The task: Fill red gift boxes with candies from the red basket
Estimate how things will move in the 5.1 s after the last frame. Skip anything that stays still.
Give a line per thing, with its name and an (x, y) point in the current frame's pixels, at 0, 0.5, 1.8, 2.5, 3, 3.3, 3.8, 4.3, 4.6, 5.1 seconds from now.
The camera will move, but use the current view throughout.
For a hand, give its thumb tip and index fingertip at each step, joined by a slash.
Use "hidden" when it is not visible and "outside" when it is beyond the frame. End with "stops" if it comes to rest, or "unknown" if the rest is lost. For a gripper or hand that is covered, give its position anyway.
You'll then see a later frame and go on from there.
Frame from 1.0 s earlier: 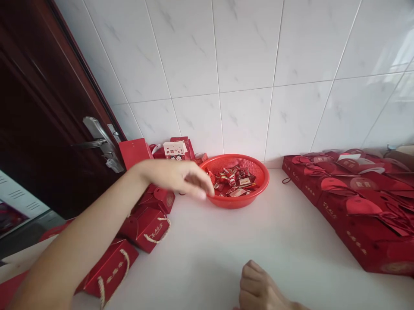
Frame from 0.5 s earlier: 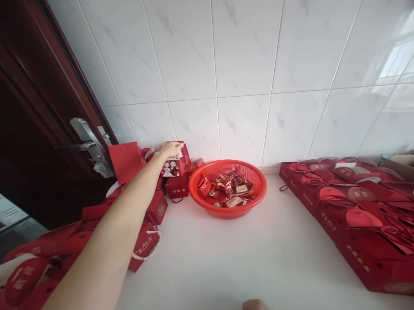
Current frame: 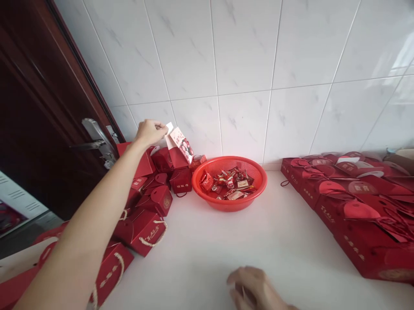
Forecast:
gift box with cartoon wedding couple: (197, 180) (245, 230) (232, 232) stops
pale pink and red candy packet: (243, 183) (243, 183) (243, 183) (236, 177) (232, 181) (228, 185) (215, 179) (215, 184) stops
right hand: (230, 292)/(228, 288) (253, 248)/(251, 221) (245, 257)/(245, 219) (247, 258)/(243, 221) stops

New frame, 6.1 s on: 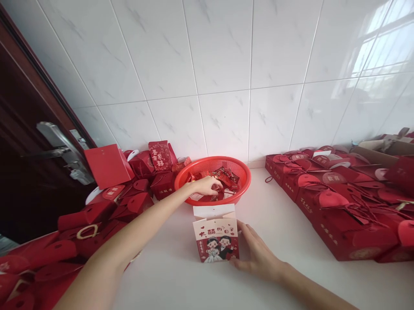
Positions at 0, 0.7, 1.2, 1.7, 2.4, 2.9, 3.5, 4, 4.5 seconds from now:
left hand: (217, 195)/(224, 190) (221, 201)/(224, 200) (209, 192)/(209, 187) (205, 203)/(203, 199) (204, 202)/(201, 201) (205, 203)/(201, 201) (205, 203)/(203, 201) stops
right hand: (233, 262)/(229, 222) (235, 262)/(229, 223) (234, 259)/(229, 223) (236, 265)/(232, 223) (238, 270)/(232, 223) (240, 269)/(234, 224) (234, 264)/(232, 222) unknown

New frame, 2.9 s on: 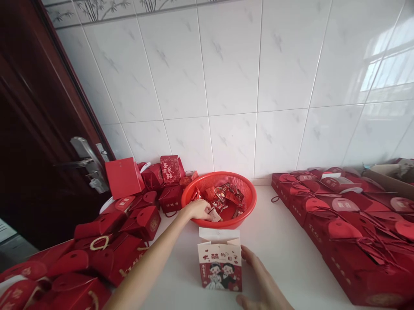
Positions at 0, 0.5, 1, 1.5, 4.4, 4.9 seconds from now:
left hand: (210, 220)/(206, 218) (210, 220)/(208, 218) (209, 220)/(210, 217) (210, 220)/(210, 217) (216, 206)/(216, 200) (227, 189)/(222, 192)

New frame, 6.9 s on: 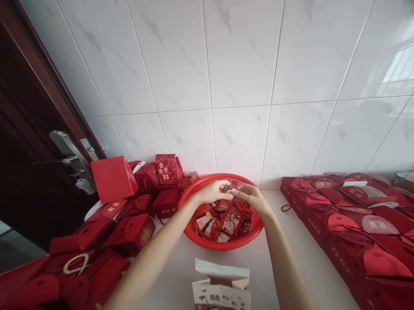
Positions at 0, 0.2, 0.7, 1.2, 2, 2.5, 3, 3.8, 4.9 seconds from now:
bunch of small red and white candies: (233, 191) (244, 188) (250, 188) (249, 186) (242, 186) (241, 183) (252, 181) stops
left hand: (234, 198)/(232, 193) (226, 192)/(228, 187) unknown
right hand: (234, 191)/(238, 193) (242, 184)/(250, 189) (247, 183)/(250, 187) (245, 184)/(246, 188) (237, 186)/(241, 182) (236, 182)/(237, 180) (249, 176)/(253, 176) (248, 178)/(250, 178) (242, 178)/(246, 178)

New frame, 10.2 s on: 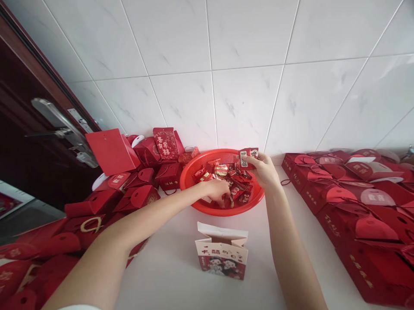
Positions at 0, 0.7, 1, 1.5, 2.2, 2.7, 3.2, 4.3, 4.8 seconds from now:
bunch of small red and white candies: (248, 158) (245, 160) (244, 159) (244, 171) (244, 167) (247, 164) (248, 163) (249, 162) (254, 159)
pale pink and red candy packet: (204, 197) (204, 197) (204, 197) (204, 197) (207, 194) (213, 173) (217, 174) (208, 188) (208, 188)
left hand: (223, 207)/(226, 203) (231, 158)/(224, 159) (232, 154)/(226, 156) (217, 174)/(207, 184) (203, 207)/(214, 191) (219, 170)/(214, 169) (222, 165)/(211, 171) (240, 204)/(247, 194) (236, 182)/(240, 187)
right hand: (240, 156)/(245, 156) (237, 157)/(240, 157) (236, 158)/(237, 156) (236, 172)/(241, 173) (237, 168)/(238, 168) (239, 165)/(240, 165) (240, 163)/(241, 163) (241, 161)/(244, 163) (246, 159)/(249, 161)

